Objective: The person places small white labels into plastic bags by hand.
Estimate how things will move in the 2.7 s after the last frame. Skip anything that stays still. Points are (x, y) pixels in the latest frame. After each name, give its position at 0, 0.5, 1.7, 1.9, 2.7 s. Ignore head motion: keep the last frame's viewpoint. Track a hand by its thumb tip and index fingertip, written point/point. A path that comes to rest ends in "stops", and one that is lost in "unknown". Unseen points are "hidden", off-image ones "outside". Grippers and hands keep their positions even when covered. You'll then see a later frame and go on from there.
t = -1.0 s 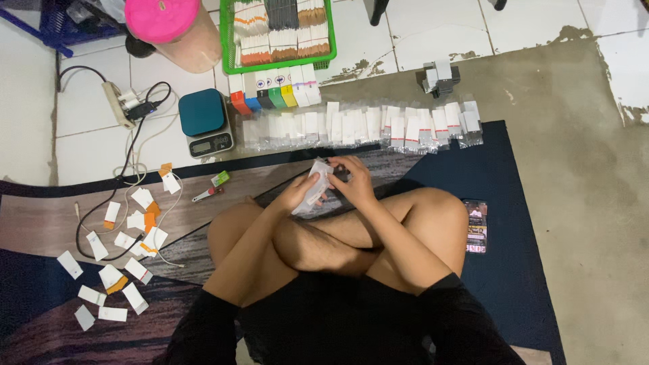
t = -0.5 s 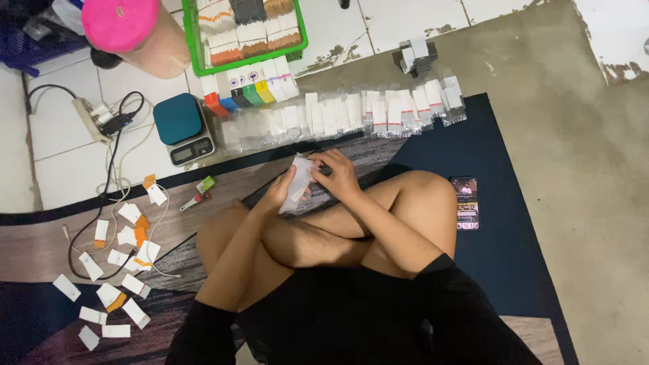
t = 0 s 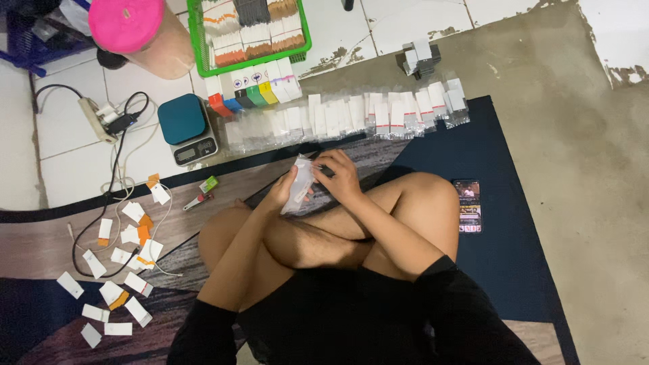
stack of clear plastic bags: (298, 186) (298, 188) (255, 177) (198, 181) (221, 209)
single clear plastic bag: hidden hidden (335, 144) (330, 148) (297, 164)
left hand: (294, 166)/(312, 183) (302, 165)/(307, 169) (262, 152)/(268, 154) (179, 163)/(179, 161) (220, 217)/(206, 210)
right hand: (313, 167)/(313, 164) (312, 170)/(310, 167) (358, 137)/(355, 137) (354, 137)/(354, 137) (298, 160)/(299, 159)

